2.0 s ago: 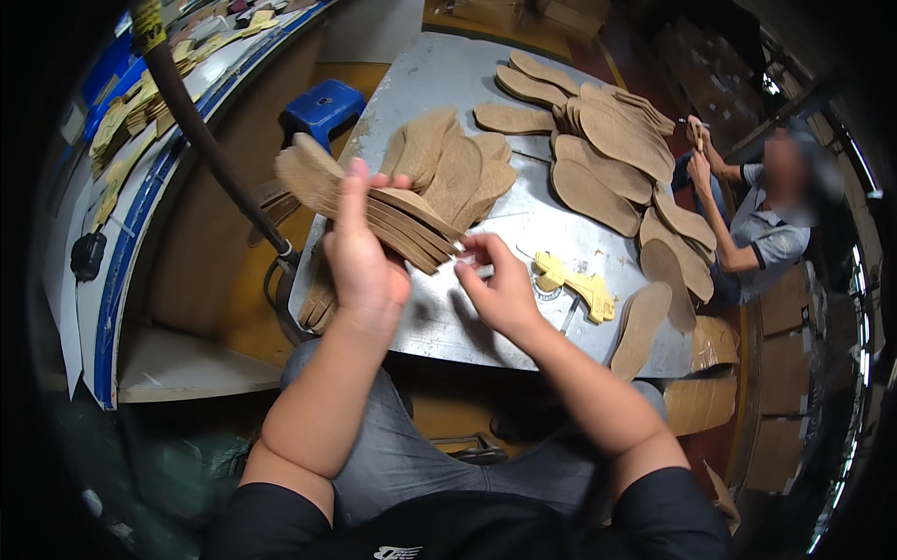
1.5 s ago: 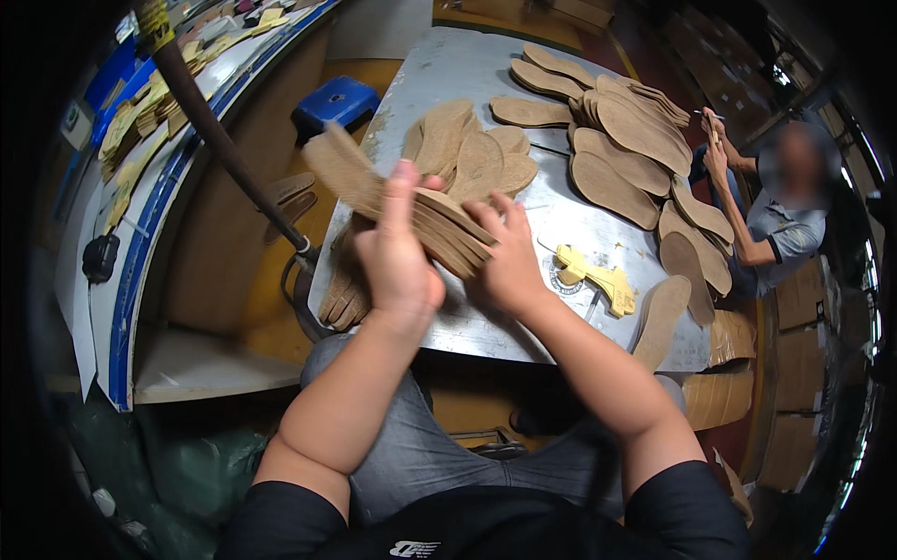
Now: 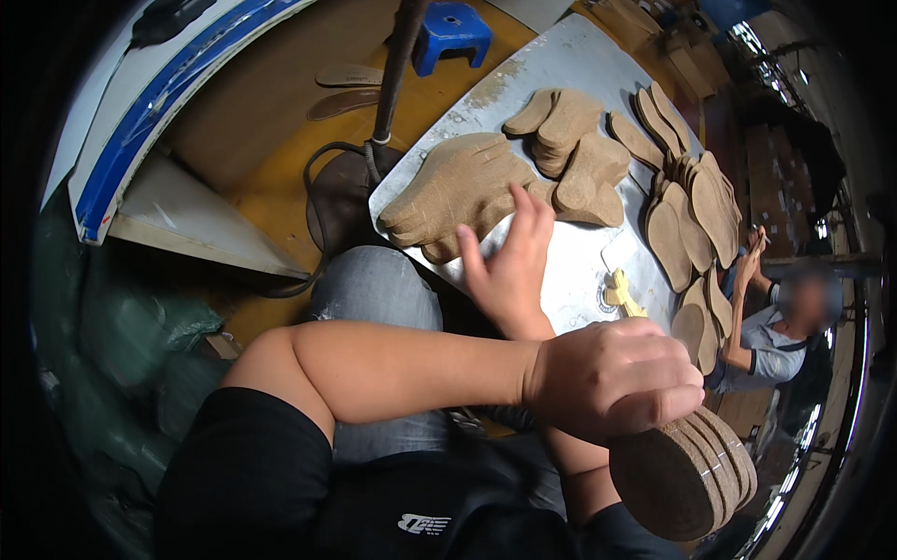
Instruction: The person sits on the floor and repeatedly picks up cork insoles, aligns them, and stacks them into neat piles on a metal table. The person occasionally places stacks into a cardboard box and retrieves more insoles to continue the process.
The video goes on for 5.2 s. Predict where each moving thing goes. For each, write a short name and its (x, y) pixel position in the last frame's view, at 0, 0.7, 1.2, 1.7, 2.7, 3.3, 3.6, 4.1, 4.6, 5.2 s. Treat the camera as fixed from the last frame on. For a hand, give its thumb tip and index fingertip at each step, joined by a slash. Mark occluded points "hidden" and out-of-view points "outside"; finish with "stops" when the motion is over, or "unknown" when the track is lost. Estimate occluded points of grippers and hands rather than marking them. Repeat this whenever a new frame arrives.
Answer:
stack of cork insoles: (673, 455) (614, 404) (595, 262) (595, 190) (563, 150) (595, 196) (601, 203) (598, 212) (609, 278) (598, 285)
stack of cork insoles: (455, 189) (455, 189) (567, 257) (554, 233) (597, 299) (623, 321) (628, 324) (633, 329) (674, 336) (658, 335)
left hand: (665, 415)/(693, 397) (616, 372)/(650, 337) (610, 315)/(601, 211) (611, 223)/(604, 163) (596, 180)/(580, 130) (630, 209)/(609, 177) (632, 216)/(614, 187) (630, 224)/(616, 190) (620, 292)/(612, 272) (616, 305)/(609, 274)
right hand: (468, 229)/(520, 182) (432, 290)/(448, 267) (494, 294)/(480, 272) (502, 251)/(550, 229) (554, 320)/(590, 289) (566, 335)/(598, 320) (567, 339)/(602, 321) (575, 340)/(603, 330) (633, 322)/(647, 321) (611, 343)/(633, 303)

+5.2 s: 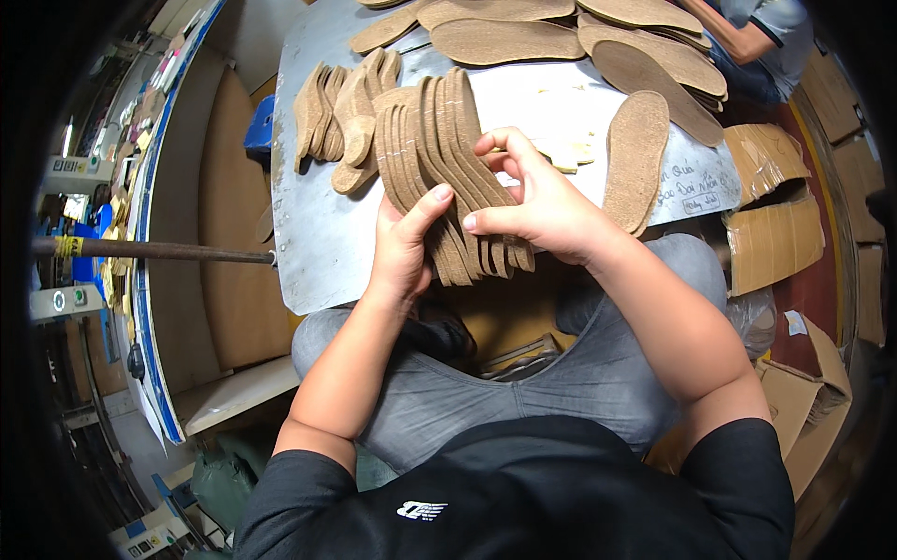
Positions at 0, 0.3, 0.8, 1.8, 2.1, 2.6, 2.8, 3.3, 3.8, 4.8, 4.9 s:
stack of cork insoles: (418, 189) (417, 195) (418, 194) (432, 205) (441, 217) (457, 198) (436, 203) (426, 194) (427, 193) (434, 210) (434, 211)
stack of cork insoles: (469, 171) (462, 171) (472, 177) (477, 190) (484, 206) (472, 198) (440, 218) (420, 204) (424, 204) (439, 226) (438, 226)
yellow rubber band: hidden hidden hidden hidden hidden hidden hidden (552, 89) (538, 75) hidden hidden
left hand: (442, 185)/(438, 157) (432, 180)/(435, 155) (435, 180)/(439, 154) (445, 195)/(461, 161) (422, 195)/(467, 174) (405, 187)/(468, 171) (457, 208)/(470, 186) (422, 183)/(449, 177) (426, 188)/(454, 187) (419, 196)/(441, 184) (418, 196)/(440, 184)
right hand: (467, 224)/(475, 152) (478, 216)/(475, 151) (484, 223)/(478, 148) (486, 171)/(469, 162) (478, 186)/(457, 175) (466, 169)/(471, 141) (453, 187)/(486, 141) (561, 87)/(557, 79) (536, 76)/(538, 75) (433, 200)/(418, 191) (433, 202)/(419, 193)

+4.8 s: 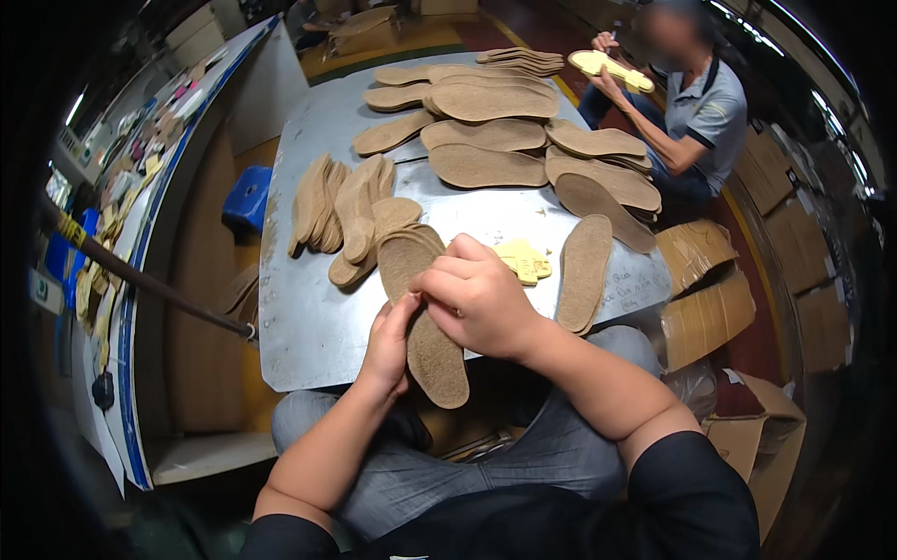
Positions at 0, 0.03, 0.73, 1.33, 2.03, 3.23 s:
stack of cork insoles: (421, 308) (420, 309) (410, 293) (408, 291) (414, 290) (401, 290)
stack of cork insoles: (423, 322) (423, 322) (410, 307) (411, 305) (421, 303) (406, 295)
left hand: (411, 294)/(426, 286) (410, 294)/(426, 286) (394, 277)/(416, 273) (394, 278)/(415, 276) (403, 278)/(413, 271) (386, 266)/(408, 265)
right hand: (433, 299)/(426, 290) (434, 300)/(427, 292) (438, 290)/(436, 283) (423, 289)/(427, 281) (419, 295)/(411, 271) (436, 293)/(444, 296)

